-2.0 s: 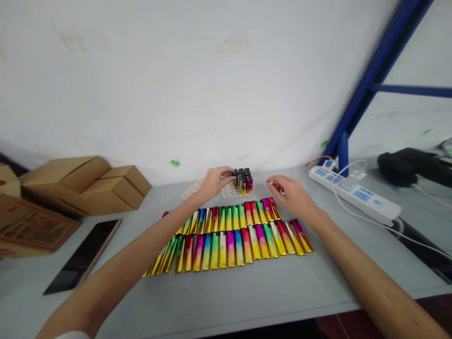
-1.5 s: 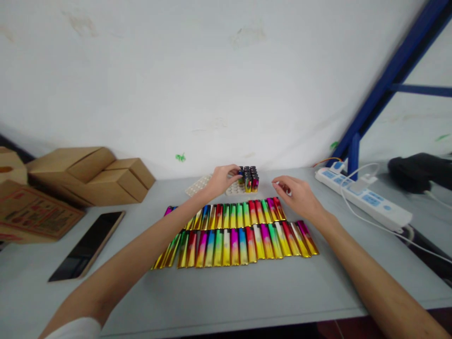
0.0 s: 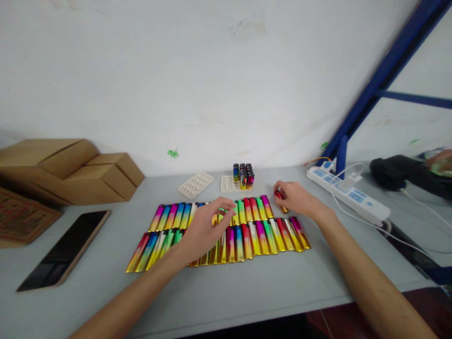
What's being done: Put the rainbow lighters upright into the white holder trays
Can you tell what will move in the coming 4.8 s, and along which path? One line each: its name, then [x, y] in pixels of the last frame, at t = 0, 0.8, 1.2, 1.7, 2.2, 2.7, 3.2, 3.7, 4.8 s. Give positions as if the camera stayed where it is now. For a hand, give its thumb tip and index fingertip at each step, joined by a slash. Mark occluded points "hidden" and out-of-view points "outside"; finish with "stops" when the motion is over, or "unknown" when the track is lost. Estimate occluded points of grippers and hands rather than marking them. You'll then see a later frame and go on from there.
red and gold lighter: [282, 201] [220, 214] [217, 222] [216, 220] [222, 185] [235, 176] stops
magenta and gold lighter: [299, 233] [299, 233] [299, 233] [299, 233] [299, 233] [299, 233] [299, 233] [299, 233] [309, 229]
left hand: [234, 212]/[236, 211] [234, 208]/[231, 221] [232, 214]/[219, 232] [230, 212]/[218, 230] [227, 185]/[226, 188] [237, 175]/[232, 172] [238, 178]/[238, 175] [237, 178]/[233, 178] [320, 252]/[316, 222]
right hand: [277, 196]/[275, 193] [245, 208]/[236, 203] [261, 191]/[255, 188] [262, 190]/[256, 187] [267, 184]/[261, 182] [273, 181]/[266, 180] [272, 182]/[267, 181] [267, 193]/[265, 194] [271, 186]/[269, 175]

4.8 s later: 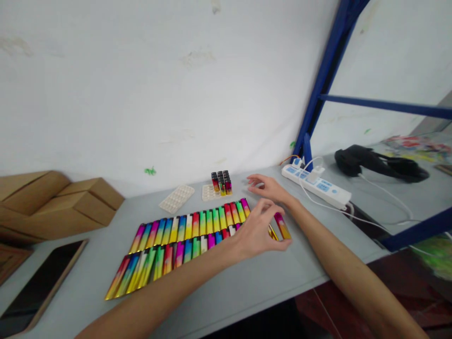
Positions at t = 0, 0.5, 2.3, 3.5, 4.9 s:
magenta and gold lighter: [281, 225] [191, 206] [187, 215] [215, 185] [215, 185]
silver and gold lighter: [273, 232] [273, 232] [273, 232] [273, 232] [230, 218]
left hand: [291, 244]/[286, 217] [198, 209]/[199, 204] [192, 214]/[193, 219] [219, 188]/[215, 186] [243, 219]/[245, 210]
right hand: [249, 189]/[246, 179] [228, 200]/[222, 175] [228, 200]/[226, 178] stops

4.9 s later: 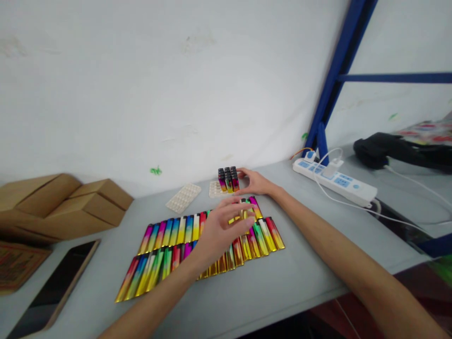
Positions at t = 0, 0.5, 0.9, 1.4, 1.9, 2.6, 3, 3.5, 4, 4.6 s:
silver and gold lighter: [239, 218] [215, 217] [204, 220] [204, 222] [198, 198] [222, 182] stops
red and gold lighter: [275, 233] [275, 233] [275, 233] [275, 233] [275, 233] [275, 233] [275, 233] [275, 233] [269, 225] [219, 215]
left hand: [253, 220]/[255, 209] [222, 217]/[222, 210] [213, 213]/[200, 237] [210, 217]/[198, 238] [203, 196]/[204, 198] [225, 186]/[222, 181] [228, 188]/[219, 187] [290, 259]/[281, 219] [279, 245]/[280, 220] [226, 212]/[227, 205]

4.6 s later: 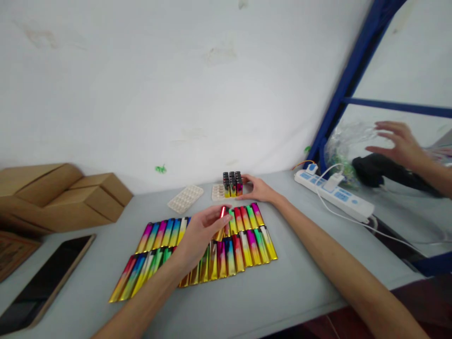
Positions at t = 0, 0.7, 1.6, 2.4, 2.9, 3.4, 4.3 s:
red and gold lighter: [223, 218] [211, 225] [203, 185] [219, 181] stops
silver and gold lighter: [268, 243] [268, 243] [268, 243] [268, 243] [268, 243] [268, 243] [262, 214]
left hand: [232, 216]/[232, 210] [223, 216]/[209, 235] [211, 185]/[209, 186] [222, 181]/[220, 177] [215, 178]/[208, 170] [284, 261]/[274, 235] [274, 216]/[277, 220]

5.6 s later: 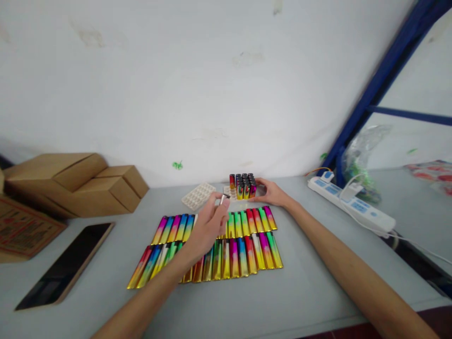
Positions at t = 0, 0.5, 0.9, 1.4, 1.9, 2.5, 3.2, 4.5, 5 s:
silver and gold lighter: [223, 202] [231, 183] stops
magenta and gold lighter: [270, 218] [270, 218] [270, 218] [270, 218] [270, 218] [270, 218] [272, 218] [222, 207] [223, 184]
left hand: [229, 200]/[227, 208] [234, 185]/[229, 180] [235, 182]/[232, 177] [235, 185]/[230, 183] [236, 188]/[233, 180] [289, 239]/[281, 223] [298, 239]/[297, 227] [231, 201]/[222, 219] [232, 186]/[228, 185]

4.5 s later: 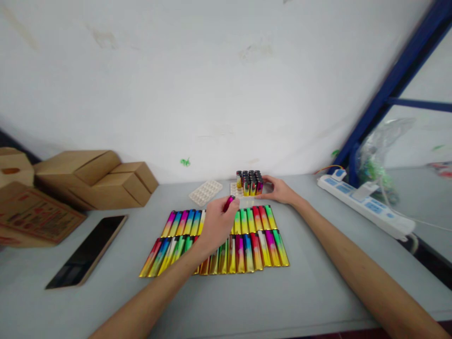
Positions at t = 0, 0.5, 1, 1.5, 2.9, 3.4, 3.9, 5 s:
magenta and gold lighter: [229, 203] [230, 181] [238, 180] stops
green and gold lighter: [280, 248] [280, 248] [280, 248] [280, 248] hidden [290, 223] hidden [230, 200]
left hand: [238, 198]/[228, 215] [238, 182]/[235, 182] [243, 182]/[238, 177] [243, 186]/[238, 181] [311, 252]/[292, 246] [300, 229]/[285, 234] unknown

